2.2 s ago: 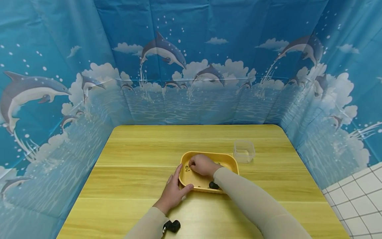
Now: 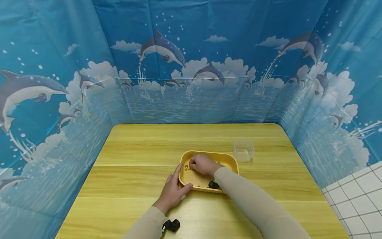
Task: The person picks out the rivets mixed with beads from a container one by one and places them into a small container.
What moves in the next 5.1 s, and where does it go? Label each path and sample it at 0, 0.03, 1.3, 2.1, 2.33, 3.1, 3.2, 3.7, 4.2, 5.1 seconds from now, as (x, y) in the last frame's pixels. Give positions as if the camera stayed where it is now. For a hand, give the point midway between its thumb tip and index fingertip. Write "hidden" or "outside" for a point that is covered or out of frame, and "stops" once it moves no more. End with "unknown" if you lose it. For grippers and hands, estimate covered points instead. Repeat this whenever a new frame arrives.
small metal rivet: hidden hidden hidden (190, 166) (190, 166) (204, 149) (208, 146) (230, 137) (241, 138) (238, 145)
right hand: (195, 167) (195, 167) (196, 167) (196, 167) (196, 166) (210, 149) (214, 146) (236, 136) (247, 139) (233, 139)

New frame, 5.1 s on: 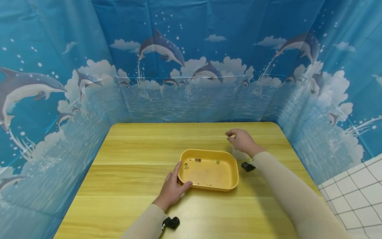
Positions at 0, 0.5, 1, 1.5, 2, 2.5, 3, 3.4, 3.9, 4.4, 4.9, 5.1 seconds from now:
right hand: (232, 137) (203, 157) (195, 162) (194, 165) (193, 167) (192, 167) (194, 166) stops

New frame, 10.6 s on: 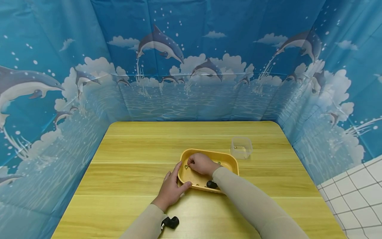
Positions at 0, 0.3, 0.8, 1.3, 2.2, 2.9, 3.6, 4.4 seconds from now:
small metal rivet: (189, 165) (189, 165) (190, 165) (192, 160) (219, 132) (237, 131) (240, 135) (241, 137)
right hand: (194, 166) (194, 165) (196, 165) (198, 161) (225, 133) (243, 131) (247, 134) (247, 136)

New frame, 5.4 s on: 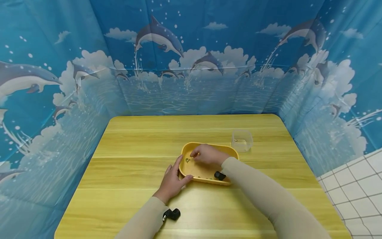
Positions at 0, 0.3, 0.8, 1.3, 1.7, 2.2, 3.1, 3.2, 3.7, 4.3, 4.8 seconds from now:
small metal rivet: (187, 162) (187, 162) (187, 162) (189, 161) (190, 162) (190, 160) (193, 156) (193, 156) (195, 155) (199, 153) (202, 148)
right hand: (198, 158) (195, 160) (194, 162) (195, 162) (195, 162) (195, 160) (198, 157) (199, 156) (201, 155) (204, 154) (208, 149)

